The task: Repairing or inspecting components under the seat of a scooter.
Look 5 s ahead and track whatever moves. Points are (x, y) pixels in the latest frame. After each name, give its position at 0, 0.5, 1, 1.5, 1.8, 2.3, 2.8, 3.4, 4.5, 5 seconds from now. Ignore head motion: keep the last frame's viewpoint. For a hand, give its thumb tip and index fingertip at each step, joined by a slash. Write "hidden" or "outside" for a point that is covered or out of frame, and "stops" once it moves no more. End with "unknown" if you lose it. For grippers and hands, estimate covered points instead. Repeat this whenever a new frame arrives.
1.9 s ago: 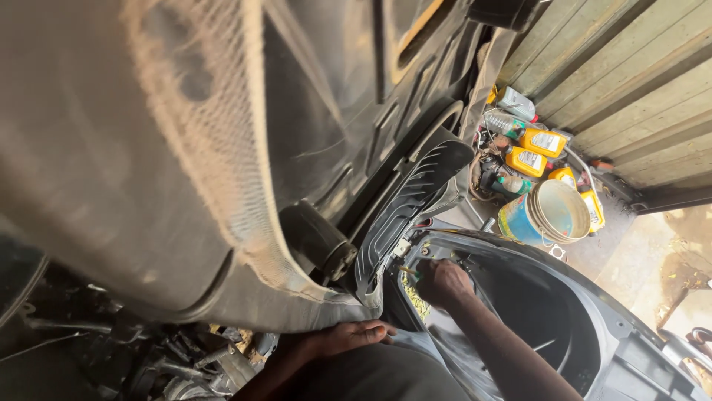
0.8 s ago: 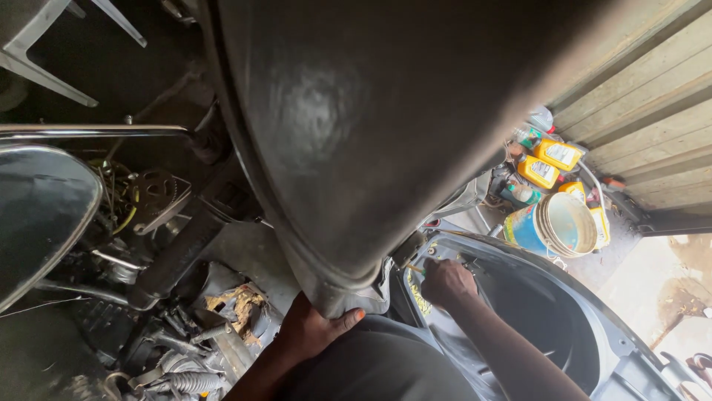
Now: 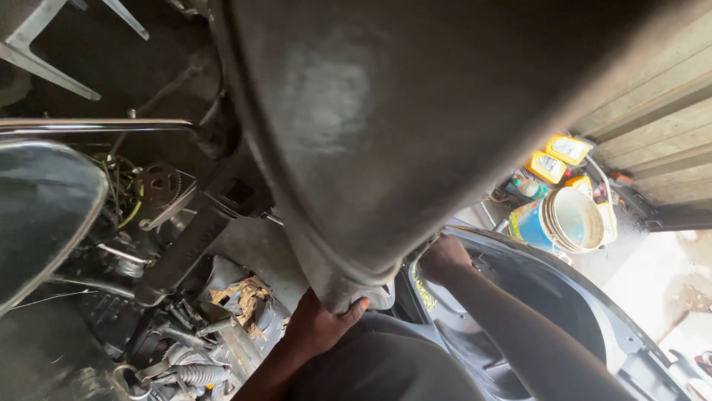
green-handled screwdriver: (422, 251) (423, 239) (428, 234) (432, 229) (433, 231) (452, 213) (457, 209) stops
black hinged scooter seat: (389, 111) (352, 145) stops
left hand: (365, 305)/(348, 276) (414, 312)/(409, 298) (426, 252)/(415, 245) (422, 243)/(414, 236) (423, 240)/(419, 231) (445, 221)/(448, 206) (449, 216)/(452, 202) (446, 220)/(452, 212) (449, 221)/(453, 205) (448, 221)/(452, 204)
right hand: (416, 248)/(413, 245) (428, 249)/(427, 236) (423, 247)/(429, 230) (429, 247)/(423, 230) (428, 238)/(435, 231) (453, 217)/(458, 206) (458, 208)/(465, 203) (452, 206)/(461, 203) (454, 211)/(454, 209) (454, 206)/(462, 211)

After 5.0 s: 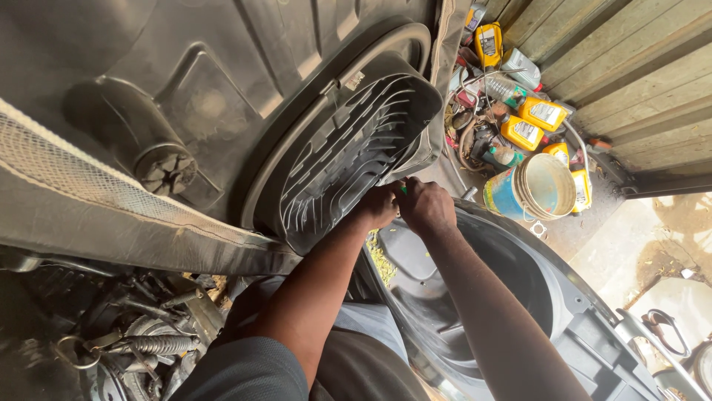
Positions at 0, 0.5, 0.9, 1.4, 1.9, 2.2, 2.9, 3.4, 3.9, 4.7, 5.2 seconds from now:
left hand: (396, 201)/(402, 183) (401, 201)/(402, 186) (399, 197)/(396, 193) (401, 197)/(401, 185) (400, 197)/(402, 186) (399, 198)/(401, 186) (386, 202)/(386, 202) (390, 206)/(392, 200) (390, 206)/(391, 201) (390, 196)/(392, 189) (391, 187)/(387, 187)
right hand: (394, 186)/(404, 191) (391, 183)/(408, 194) (394, 181)/(407, 194) (395, 181)/(408, 191) (394, 183)/(405, 193) (395, 181)/(404, 193) (401, 200)/(392, 196) (397, 199)/(398, 192) (403, 201)/(403, 194) (394, 189)/(399, 175) (385, 188)/(393, 177)

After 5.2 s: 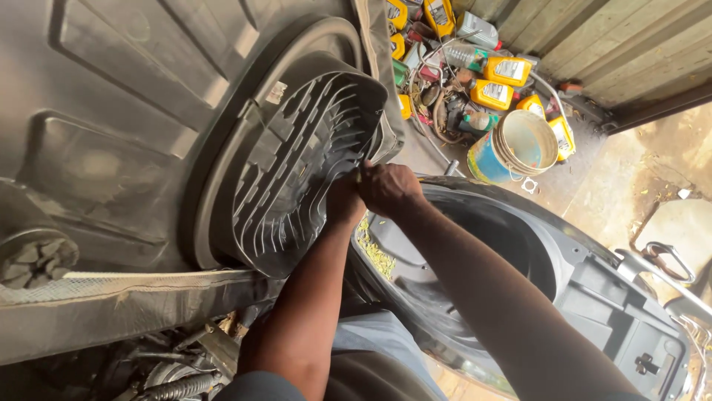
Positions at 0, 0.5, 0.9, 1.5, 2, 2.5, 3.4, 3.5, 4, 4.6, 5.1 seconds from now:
green-handled screwdriver: hidden hidden hidden hidden hidden hidden (396, 191) (412, 194) (451, 296) (475, 339) (464, 344)
left hand: (371, 179)/(368, 180) (375, 182)/(368, 174) (375, 184)/(370, 179) (372, 185)/(369, 170) (370, 205)/(367, 196) (376, 193)/(380, 193) (372, 203)/(367, 198) (370, 201)/(367, 199) (369, 199)/(366, 199) (354, 209)/(351, 221) (359, 232)/(352, 228)
right hand: (362, 183)/(368, 169) (369, 178)/(377, 173) (366, 183)/(381, 171) (373, 176)/(380, 160) (379, 183)/(389, 172) (374, 193)/(384, 174) (397, 206)/(402, 187) (413, 208)/(422, 190) (461, 303)/(469, 293) (496, 320)/(489, 310) (477, 327)/(473, 323)

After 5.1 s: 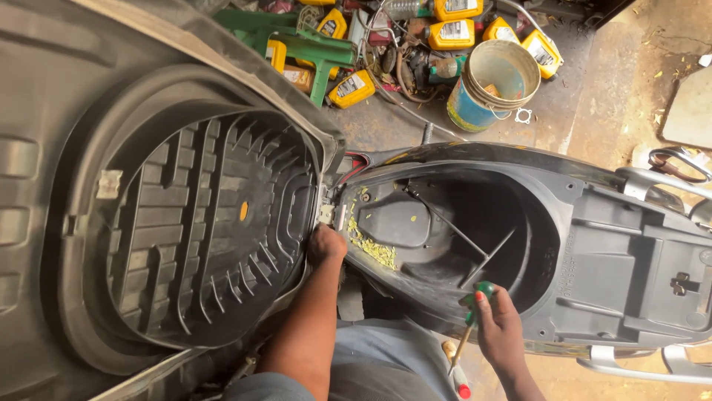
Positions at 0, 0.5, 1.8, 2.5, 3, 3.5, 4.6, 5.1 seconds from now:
green-handled screwdriver: (472, 319) (371, 250) (336, 237) (324, 224) (325, 222) (320, 230) (308, 231) (307, 230)
left hand: (337, 236)/(330, 233) (351, 266)/(347, 262) (364, 285)/(357, 280) (367, 290)/(363, 285) (382, 267)/(370, 257) (355, 221)/(339, 220) (347, 210)/(349, 209) (347, 210)/(349, 210)
right hand: (480, 297)/(475, 292) (372, 253)/(383, 236) (342, 242)/(339, 228) (329, 238)/(331, 218) (339, 227)/(327, 211) (329, 232)/(316, 212) (308, 236)/(310, 219) (309, 232)/(310, 215)

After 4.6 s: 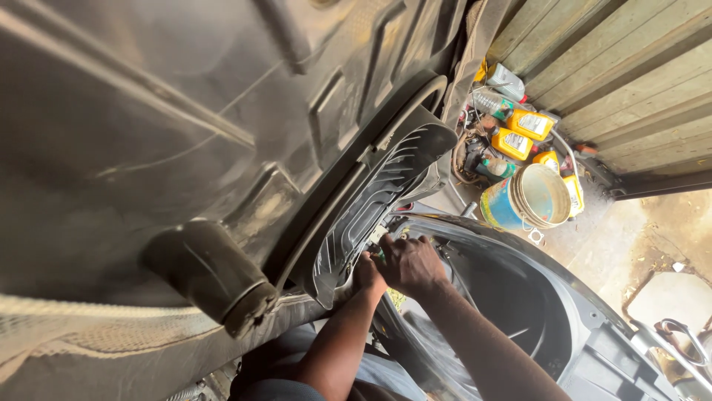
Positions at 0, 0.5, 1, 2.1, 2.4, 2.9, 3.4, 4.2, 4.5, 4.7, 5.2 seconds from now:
green-handled screwdriver: (379, 256) (382, 255) (395, 251) (400, 253) (436, 265) (489, 358) (470, 394) outside (448, 400) (448, 373) (449, 360)
left hand: (376, 252)/(375, 253) (377, 252)/(377, 253) (379, 254)/(377, 258) (375, 255)/(374, 261) (380, 252)/(377, 259) (382, 255)/(378, 260) (378, 259)/(373, 262) (381, 262)/(375, 266) (373, 290)/(363, 277) (371, 299)/(364, 277) (366, 259)/(364, 263)
right hand: (379, 261)/(386, 248) (385, 258)/(390, 245) (398, 251)/(407, 243) (407, 259)/(411, 251) (446, 276)/(452, 268) (507, 382)/(514, 374) outside outside outside (460, 398)/(469, 387) (465, 387)/(473, 377)

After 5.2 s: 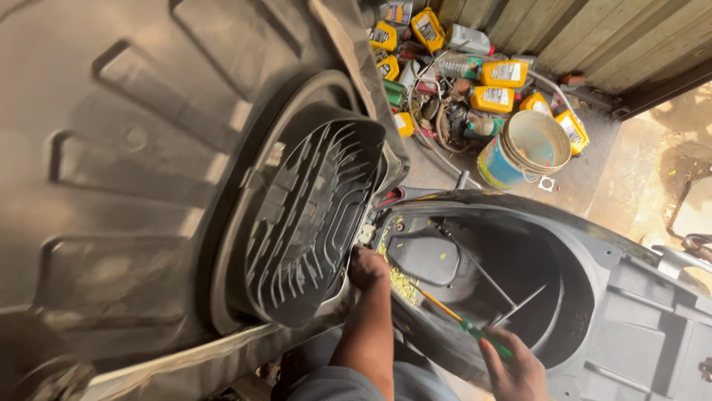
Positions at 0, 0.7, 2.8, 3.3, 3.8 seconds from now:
green-handled screwdriver: (463, 323) (507, 355) hidden hidden hidden
metal T-handle socket wrench: (489, 280) (489, 280) (657, 341) (604, 307) (607, 307)
right hand: (484, 344)/(492, 330) (524, 380)/(530, 371) (593, 357)/(615, 375) (571, 340)/(586, 347) (574, 337)/(594, 343)

